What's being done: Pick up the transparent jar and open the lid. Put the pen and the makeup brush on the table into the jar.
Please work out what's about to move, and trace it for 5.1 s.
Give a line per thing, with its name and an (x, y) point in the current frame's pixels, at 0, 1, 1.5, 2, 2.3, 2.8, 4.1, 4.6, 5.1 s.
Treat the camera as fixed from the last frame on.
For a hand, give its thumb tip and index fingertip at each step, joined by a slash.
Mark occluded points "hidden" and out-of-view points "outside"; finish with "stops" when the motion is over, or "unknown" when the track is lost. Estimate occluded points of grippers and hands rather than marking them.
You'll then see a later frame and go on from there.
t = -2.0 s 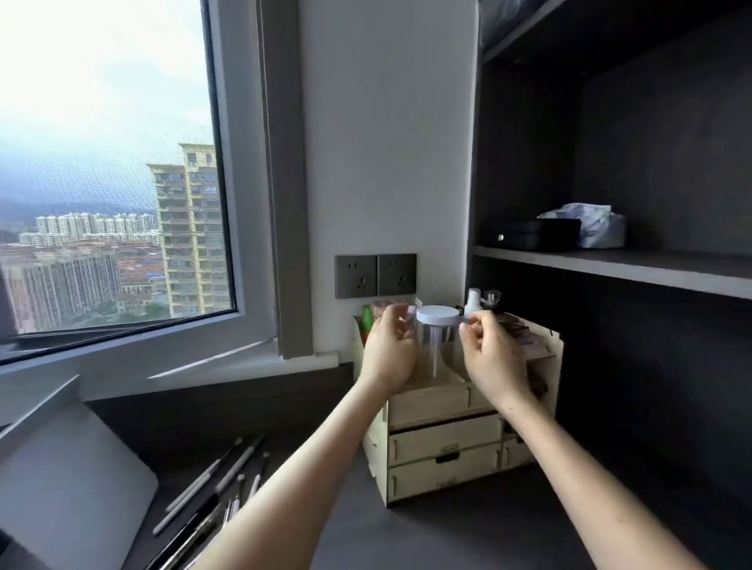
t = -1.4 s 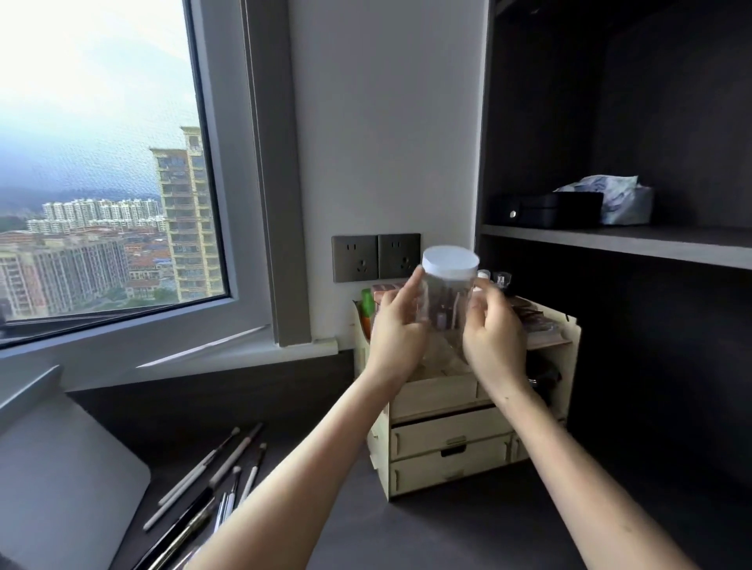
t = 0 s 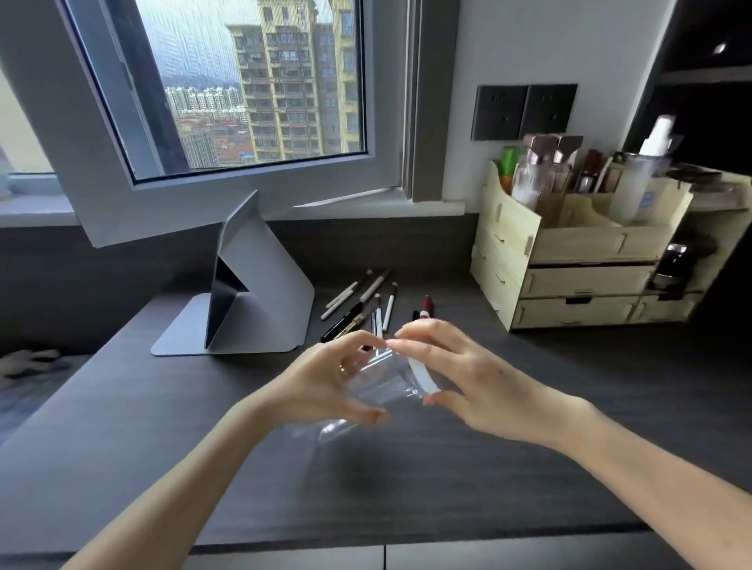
transparent plastic jar: (362, 397) (255, 318) (267, 321) (292, 324) (300, 331) (278, 319) (261, 314) (276, 318) (286, 329)
white jar lid: (421, 371) (463, 352) stops
red lip gloss tube: (427, 308) (427, 308) (408, 315) (230, 264) (260, 325) (270, 322) (247, 316) (262, 316) (256, 336)
slim black pen: (415, 315) (415, 315) (415, 315) (415, 315) (415, 315) (450, 360) (263, 328) (276, 330) hidden
silver mascara tube: hidden (340, 360) (340, 360) (340, 360) (340, 360) (340, 360) (342, 370) (345, 292) (300, 329)
left hand: (387, 413)/(391, 348) (283, 322)/(245, 291) (296, 324)/(254, 290) (316, 345)/(273, 294) (318, 349)/(283, 298) (303, 338)/(262, 294) (285, 329)/(243, 289) (296, 338)/(256, 290) (304, 345)/(272, 296)
right hand: (423, 398)/(387, 337) (421, 287)/(438, 286) (432, 274)/(433, 271) (331, 257)/(342, 243) (325, 316)/(327, 319) (444, 324)/(452, 310) (369, 354)/(360, 357) (374, 294)/(369, 284) (307, 321)/(313, 315)

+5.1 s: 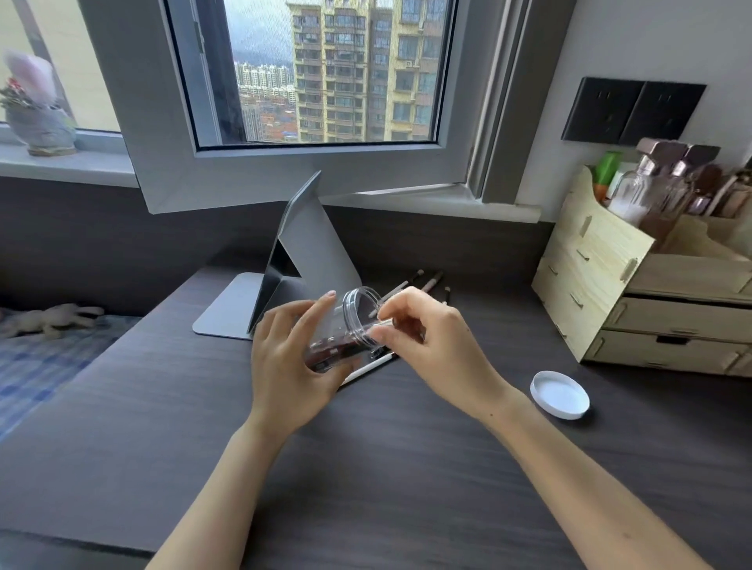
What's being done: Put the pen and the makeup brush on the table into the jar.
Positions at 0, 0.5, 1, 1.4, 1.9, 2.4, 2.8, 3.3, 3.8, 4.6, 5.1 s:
transparent plastic jar: (342, 330) (305, 307) (316, 312) (364, 350) (325, 315) (317, 312) (355, 339) (328, 321) (310, 311) (353, 373) (359, 336)
red lip gloss tube: (335, 350) (326, 304) (335, 311) (371, 361) (345, 311) (336, 312) (343, 314) (352, 317) (331, 302) (362, 327) (380, 341)
silver mascara tube: (362, 335) (304, 334) (313, 340) (349, 375) (321, 342) (314, 340) (339, 368) (323, 347) (308, 335) (365, 395) (350, 357)
long white makeup brush: (369, 367) (366, 369) (409, 314) (386, 338) hidden hidden hidden hidden hidden hidden hidden
gold and black makeup pen: (393, 336) (393, 336) (393, 336) (392, 337) (391, 338) (388, 331) (378, 332) hidden hidden hidden hidden
thick black makeup pen: (384, 325) (384, 325) (384, 325) (384, 325) (384, 325) (384, 325) (384, 325) (384, 325) (369, 323) (438, 359) (351, 341)
left hand: (360, 351)/(331, 292) (331, 329)/(284, 275) (341, 334)/(300, 279) (377, 375)/(358, 308) (347, 341)/(306, 283) (343, 336)/(300, 280) (366, 362)/(341, 300) (350, 344)/(311, 288) (335, 332)/(292, 281) (375, 400)/(383, 335) (369, 365)/(361, 297)
right hand: (371, 326)/(378, 321) (404, 371)/(395, 361) (455, 324)/(450, 328) (405, 332)/(414, 326) (416, 322)/(405, 317) (424, 333)/(417, 339) (397, 326)/(393, 317) (412, 283)/(391, 284) (408, 330)/(403, 327) (437, 353)/(450, 349) (442, 310)/(429, 319)

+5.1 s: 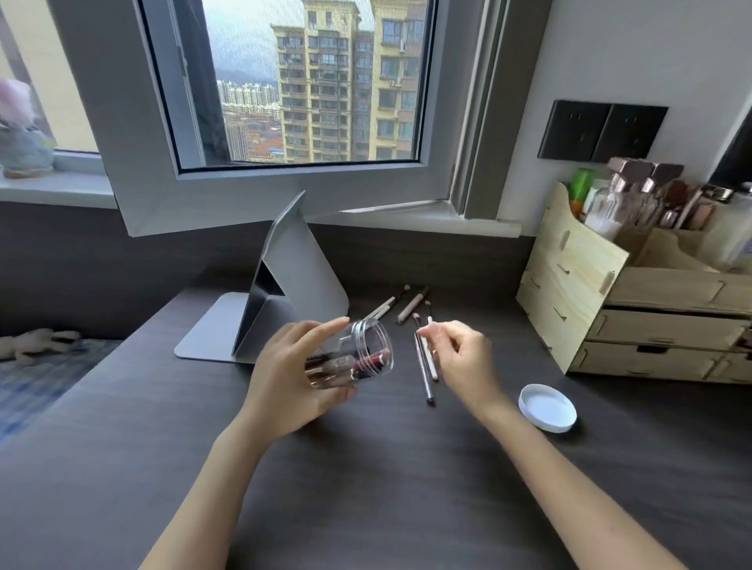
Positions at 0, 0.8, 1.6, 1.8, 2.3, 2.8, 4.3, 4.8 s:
transparent plastic jar: (347, 356) (343, 349) (340, 345) (340, 343) (340, 346) (329, 335) (343, 348) (329, 337)
red lip gloss tube: (368, 361) (362, 351) (361, 346) (361, 343) (361, 345) (352, 334) hidden hidden
silver mascara tube: (337, 378) (334, 374) (331, 372) (331, 370) (331, 371) (323, 361) hidden hidden
thick black makeup pen: (337, 363) (332, 356) (326, 354) (326, 353) (326, 354) (318, 343) hidden hidden
grey makeup brush: (423, 368) (415, 333) hidden hidden hidden hidden hidden hidden
pinkish beige makeup pen: (412, 306) (412, 306) (412, 306) (412, 306) (412, 306) (399, 308) (359, 348) hidden
left hand: (357, 385)/(347, 317) (356, 377)/(333, 310) (356, 374)/(329, 310) (357, 373)/(328, 310) (356, 374)/(329, 310) (348, 365)/(316, 300) (359, 379)/(335, 309) (351, 364)/(315, 302)
right hand: (429, 327)/(416, 336) (420, 324)/(430, 343) (435, 311)/(419, 329) (430, 338)/(443, 355) (430, 369)/(448, 373) (403, 301)/(401, 301) (377, 310)/(370, 317) (430, 329)/(445, 333)

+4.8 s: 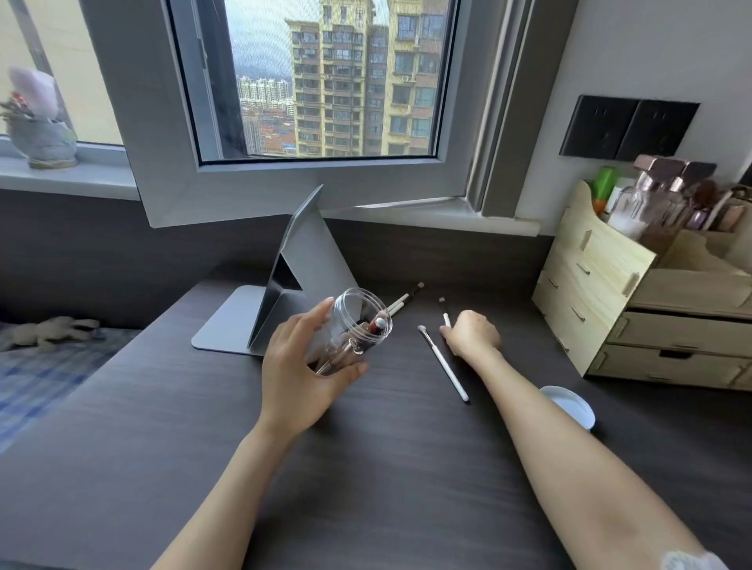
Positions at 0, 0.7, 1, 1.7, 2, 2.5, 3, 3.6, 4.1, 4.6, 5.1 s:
transparent plastic jar: (347, 333) (350, 342) (347, 332) (353, 335) (345, 338) (325, 319) (327, 322) (363, 351) (361, 347) (333, 323) (337, 326)
small white makeup brush: (447, 320) (397, 299) hidden hidden hidden hidden hidden hidden hidden hidden hidden
long white makeup brush: (445, 364) (445, 364) (445, 364) (453, 270) (363, 325) (344, 306) (349, 307) (387, 349) (372, 326) (355, 301) (359, 305)
white makeup brush: (395, 309) (395, 309) (395, 309) (395, 309) (395, 309) (395, 309) (385, 329) (399, 318) (346, 314) hidden hidden
left hand: (367, 360)/(333, 297) (374, 369)/(346, 304) (365, 361)/(333, 298) (370, 366)/(341, 302) (368, 367)/(339, 300) (353, 349)/(313, 296) (354, 349)/(317, 295) (374, 383)/(359, 313) (381, 385)/(355, 305) (360, 359)/(329, 296) (363, 360)/(332, 297)
right hand: (445, 328)/(459, 332) (365, 310)/(368, 328) (435, 293)/(425, 317) (466, 253)/(465, 261) (370, 314)/(367, 313) (408, 316)/(397, 296) (407, 331)/(405, 327) (460, 318)/(440, 317) (388, 305)/(397, 317) (411, 309)/(399, 289) (426, 312)/(430, 310)

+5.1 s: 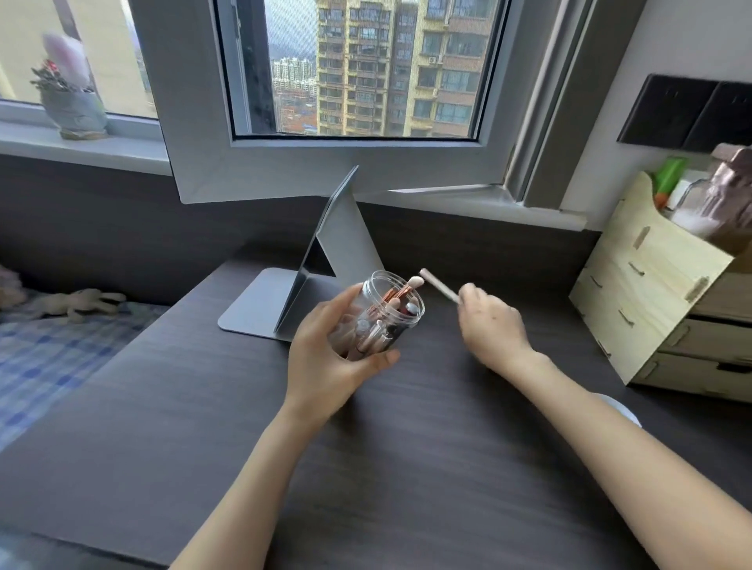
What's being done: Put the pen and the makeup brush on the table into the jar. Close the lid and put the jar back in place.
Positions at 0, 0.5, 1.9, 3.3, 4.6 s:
transparent plastic jar: (375, 317) (401, 342) (454, 379) (449, 384) outside
white jar lid: (620, 410) hidden (569, 312) (471, 325) outside
thin white makeup brush: (443, 288) (418, 329) hidden hidden hidden
left hand: (401, 356)/(371, 287) (417, 379)/(395, 297) (484, 406)/(451, 332) (480, 401)/(448, 336) outside
right hand: (460, 306)/(465, 304) (457, 321)/(433, 312) (566, 301)/(561, 286) (455, 341)/(444, 261) outside

